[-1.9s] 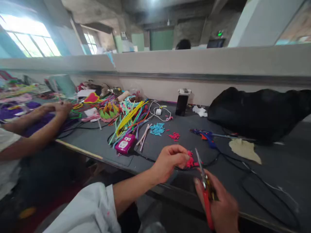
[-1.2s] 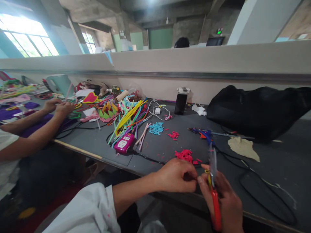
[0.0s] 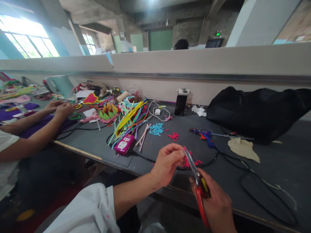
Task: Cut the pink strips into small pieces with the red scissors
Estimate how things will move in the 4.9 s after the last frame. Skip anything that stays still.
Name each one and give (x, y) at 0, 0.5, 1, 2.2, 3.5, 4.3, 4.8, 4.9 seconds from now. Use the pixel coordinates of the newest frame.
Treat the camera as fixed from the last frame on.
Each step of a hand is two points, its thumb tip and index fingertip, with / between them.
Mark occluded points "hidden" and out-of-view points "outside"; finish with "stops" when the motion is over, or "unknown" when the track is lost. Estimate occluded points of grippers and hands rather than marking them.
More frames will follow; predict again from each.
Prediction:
red-handled scissors: (199, 182) (198, 182) (198, 182) (214, 186) (199, 184) (201, 186) (175, 213) (173, 216)
short pink strip: (185, 150) (185, 150) (185, 150) (196, 181) (185, 153) (184, 148) (173, 135) (174, 136)
left hand: (186, 152)/(184, 153) (186, 153)/(184, 154) (186, 152)/(184, 154) (195, 185)/(195, 183) (186, 155)/(184, 155) (185, 150)/(183, 151) (171, 137)/(174, 137) (172, 138)/(174, 137)
right hand: (193, 181)/(196, 170) (194, 183)/(196, 171) (194, 184)/(196, 171) (202, 181)/(202, 170) (191, 182)/(195, 171) (192, 183)/(193, 175) (172, 216)/(167, 204) (170, 218)/(166, 206)

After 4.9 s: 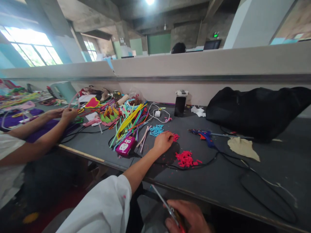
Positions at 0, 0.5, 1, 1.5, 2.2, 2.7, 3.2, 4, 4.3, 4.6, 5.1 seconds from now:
red-handled scissors: (173, 215) (182, 213) (189, 203) (216, 180) (212, 182) (202, 181) (199, 180) (199, 180) (206, 186) (211, 183) (216, 176)
short pink strip: hidden hidden (177, 150) (196, 168) (188, 156) (182, 148) (183, 149) (183, 149) (193, 163) (190, 160) (187, 155)
left hand: (172, 138)/(174, 138) (176, 153)/(179, 154) (175, 150)/(176, 151) (193, 170)/(194, 169) (195, 184)/(197, 183) (183, 151)/(182, 151) (184, 153)/(182, 152) (185, 153)/(182, 153) (191, 165)/(190, 163) (193, 188)/(195, 187) (197, 184)/(197, 182)
right hand: (171, 217)/(167, 205) (176, 212)/(171, 200) (182, 201)/(178, 192) (203, 176)/(205, 167) (203, 176)/(202, 168) (197, 180)/(199, 167) (196, 181)/(195, 167) (197, 182)/(196, 171) (199, 180)/(200, 171) (201, 179)/(201, 170) (203, 176)/(203, 167)

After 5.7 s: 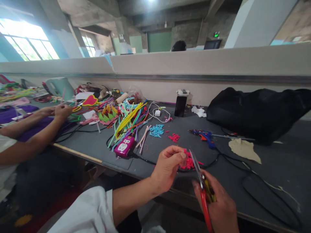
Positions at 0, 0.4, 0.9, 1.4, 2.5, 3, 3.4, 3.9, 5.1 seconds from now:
red-handled scissors: (203, 186) (199, 185) (199, 184) (200, 184) hidden (216, 187) (201, 184) (200, 184) (215, 192)
short pink strip: (185, 151) (185, 153) (185, 153) (185, 153) hidden (198, 182) (184, 151) (185, 153) (197, 186)
left hand: (186, 155)/(184, 155) (186, 156)/(185, 156) (187, 156)/(185, 157) (188, 157)/(186, 157) (195, 193)/(194, 191) (196, 182)/(199, 187) (185, 154)/(183, 155) (187, 156)/(185, 158) (196, 190)/(194, 189)

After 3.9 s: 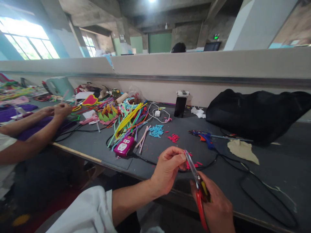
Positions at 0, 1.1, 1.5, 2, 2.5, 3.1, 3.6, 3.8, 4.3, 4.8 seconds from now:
red-handled scissors: (199, 184) (214, 192) (215, 185) (200, 186) (199, 185) (199, 186) (190, 197) (190, 197) (191, 201) (191, 197)
short pink strip: (185, 153) (196, 185) (190, 171) (183, 152) (184, 154) (186, 154) (174, 137) (172, 138) hidden hidden
left hand: (186, 156)/(184, 158) (195, 190)/(193, 188) (195, 187)/(198, 190) (184, 155)/(183, 155) (185, 156)/(183, 157) (186, 157)/(184, 158) (173, 139)/(174, 141) (169, 139)/(172, 139) (174, 156)/(177, 155) (172, 151)/(173, 152)
right hand: (194, 184)/(197, 173) (201, 185)/(201, 175) (203, 182)/(202, 172) (195, 184)/(198, 172) (195, 185)/(196, 174) (196, 187)/(195, 176) (186, 196)/(185, 186) (186, 197)/(184, 187) (185, 201)/(183, 190) (185, 198)/(184, 187)

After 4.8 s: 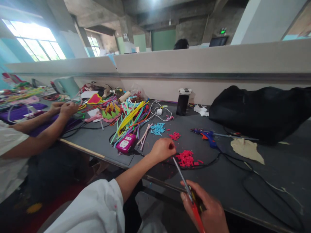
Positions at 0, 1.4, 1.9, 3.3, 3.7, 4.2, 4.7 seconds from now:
red-handled scissors: (190, 194) (213, 184) (201, 182) (197, 190) (214, 187) (215, 190) (216, 203)
short pink strip: (176, 153) hidden (184, 149) (181, 150) (197, 180) (197, 184) (194, 191)
left hand: (173, 149)/(174, 149) (197, 187)/(198, 187) (185, 150)/(184, 152) (181, 151)/(180, 152) (193, 179)/(194, 179) (193, 186)/(194, 185) (195, 192)/(194, 192)
right hand: (184, 194)/(183, 184) (202, 182)/(204, 170) (196, 182)/(199, 170) (194, 188)/(193, 177) (199, 183)/(202, 173) (202, 185)/(202, 175) (199, 186)/(198, 180)

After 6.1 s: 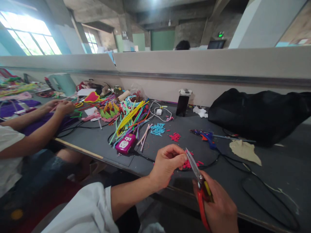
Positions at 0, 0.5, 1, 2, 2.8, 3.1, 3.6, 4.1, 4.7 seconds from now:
red-handled scissors: (201, 183) (202, 183) (201, 183) (214, 186) (205, 187) (200, 183) (199, 183) (199, 183) (194, 196)
short pink strip: (186, 153) (185, 153) (186, 153) hidden (185, 149) (187, 152) (187, 152) (187, 153) (181, 142)
left hand: (189, 157)/(185, 159) (188, 157)/(184, 160) (188, 157)/(183, 160) (198, 186)/(194, 186) (186, 152)/(183, 154) (188, 154)/(185, 156) (189, 154)/(185, 157) (188, 155)/(186, 157) (181, 146)/(179, 147)
right hand: (197, 184)/(198, 172) (198, 185)/(198, 173) (199, 185)/(198, 175) (203, 182)/(202, 176) (199, 183)/(201, 172) (196, 183)/(198, 172) (196, 184)/(198, 173) (198, 186)/(198, 174) (190, 194)/(189, 184)

